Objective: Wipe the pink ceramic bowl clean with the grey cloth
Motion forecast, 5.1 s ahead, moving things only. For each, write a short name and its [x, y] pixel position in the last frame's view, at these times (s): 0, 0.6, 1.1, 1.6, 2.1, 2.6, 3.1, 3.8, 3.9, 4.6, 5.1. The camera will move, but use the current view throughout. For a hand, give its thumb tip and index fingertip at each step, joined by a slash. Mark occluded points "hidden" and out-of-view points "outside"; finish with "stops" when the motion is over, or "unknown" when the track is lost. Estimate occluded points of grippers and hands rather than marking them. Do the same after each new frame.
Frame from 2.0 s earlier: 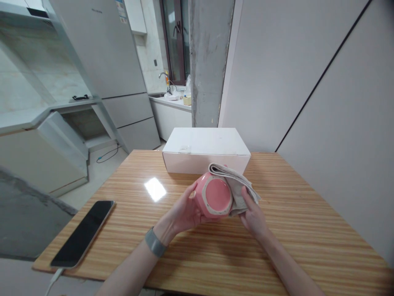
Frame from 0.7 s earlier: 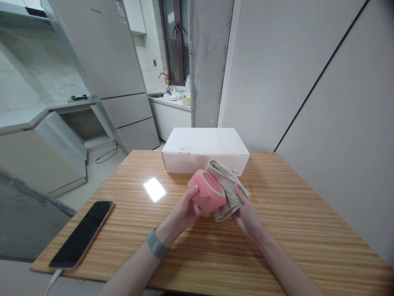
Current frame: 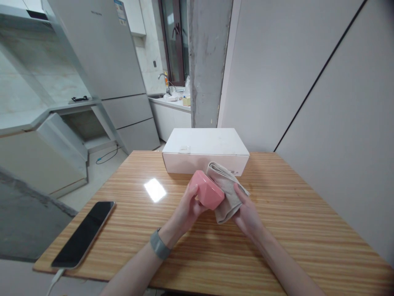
left hand: [198, 184]/[204, 178] [207, 193]/[193, 174] [200, 185]/[205, 182] [209, 194]/[197, 175] [203, 186]/[201, 179] [212, 198]/[199, 176] [207, 191]/[197, 175] [217, 204]/[197, 175] [218, 204]/[196, 175] [211, 196]/[198, 179] [211, 200]/[193, 174]
right hand: [232, 180]/[220, 179] [230, 183]/[219, 182] [237, 180]/[226, 180] [235, 182]/[223, 180] [237, 180]/[226, 180] [236, 182]/[224, 183] [237, 183]/[225, 183] [233, 188]/[222, 185] [234, 189]/[223, 184] [236, 186]/[224, 185] [246, 180]/[235, 178]

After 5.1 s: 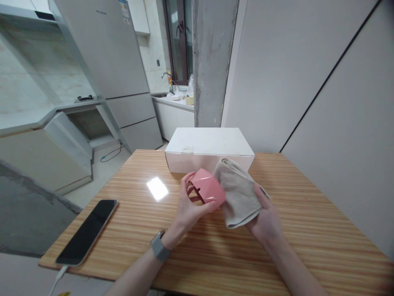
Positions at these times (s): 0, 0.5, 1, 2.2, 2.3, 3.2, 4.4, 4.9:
pink ceramic bowl: [206, 188] [213, 196] [211, 195] [219, 200] [218, 199] [206, 190] [250, 193] [264, 194]
grey cloth: [239, 193] [232, 195] [230, 198] [237, 191] [236, 192] [227, 209] [293, 252] [301, 253]
left hand: [215, 202]/[196, 174] [212, 201]/[206, 178] [210, 193]/[205, 181] [227, 225]/[214, 182] [227, 223]/[213, 181] [214, 206]/[194, 167] [266, 207]/[243, 169] unknown
right hand: [252, 182]/[240, 180] [231, 199]/[222, 191] [231, 200]/[222, 191] [238, 189]/[224, 185] [238, 188]/[223, 186] [233, 187]/[220, 186] [310, 247]/[310, 220] unknown

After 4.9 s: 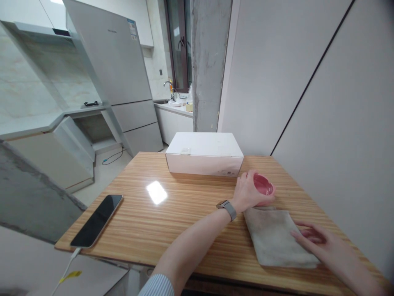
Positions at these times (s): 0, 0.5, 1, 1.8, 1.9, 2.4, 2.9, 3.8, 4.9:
pink ceramic bowl: [250, 189] [261, 190] [255, 189] stops

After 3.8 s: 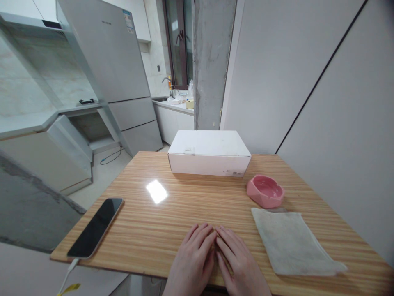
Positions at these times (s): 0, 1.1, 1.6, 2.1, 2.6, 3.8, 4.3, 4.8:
pink ceramic bowl: [265, 192] [265, 192] [265, 192] [265, 192] [265, 192] [257, 192] [164, 180] [159, 182]
left hand: [208, 250]/[220, 233] [208, 250]/[219, 233] [208, 250]/[220, 233] [208, 250]/[220, 233] [209, 249]/[221, 236] [268, 206]/[252, 175] [173, 186]/[161, 170] [166, 188]/[156, 172]

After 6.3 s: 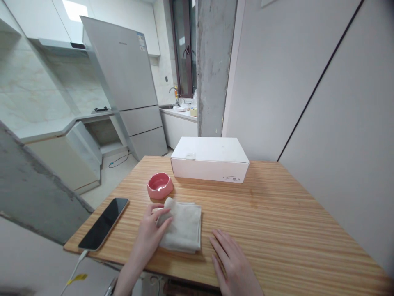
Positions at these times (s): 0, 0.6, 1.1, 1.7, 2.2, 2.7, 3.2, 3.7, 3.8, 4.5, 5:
grey cloth: [182, 226] [149, 226] stops
left hand: [170, 216]/[172, 211] [159, 222]/[162, 216] [212, 234]/[214, 246] [212, 234]/[214, 248] [212, 235]/[213, 248] [212, 235]/[214, 247] [212, 235]/[214, 247] [211, 235]/[213, 247] [211, 235]/[214, 247] [212, 235]/[214, 247] [186, 209]/[186, 199]
right hand: [218, 257]/[208, 239] [218, 249]/[212, 240] [212, 237]/[211, 249] [212, 239]/[210, 250] [212, 240]/[210, 251] [212, 239]/[209, 249] [211, 238]/[209, 249] [211, 239]/[210, 251] stops

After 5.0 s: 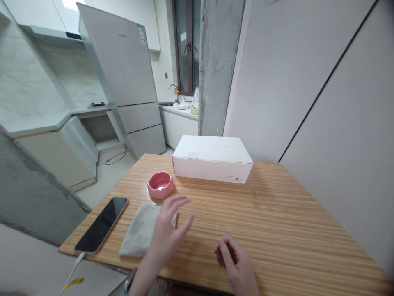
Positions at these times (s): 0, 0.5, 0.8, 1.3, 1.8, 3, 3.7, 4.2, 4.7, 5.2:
pink ceramic bowl: [161, 185] [164, 184] [190, 186] [215, 188] [215, 189] [212, 190] [215, 188] [217, 195] [216, 201] [207, 198]
grey cloth: [145, 229] [145, 229] [145, 229] [145, 229] [145, 229] [226, 244] [258, 200] [232, 186] [227, 193] [223, 198]
left hand: [191, 211]/[190, 200] [169, 189]/[160, 170] [194, 194]/[188, 171] [222, 198]/[215, 175] [222, 203]/[211, 173] [220, 271]/[227, 243] [222, 201]/[211, 175] [207, 181]/[212, 177] [219, 193]/[218, 182] [212, 187]/[211, 185]
right hand: [219, 241]/[217, 255] [218, 242]/[216, 253] [218, 241]/[216, 253] [218, 242]/[216, 253] [218, 241]/[217, 254] [231, 232]/[221, 236] [260, 197]/[261, 192] [230, 191]/[223, 182] [220, 198]/[212, 194] [214, 213]/[207, 206]

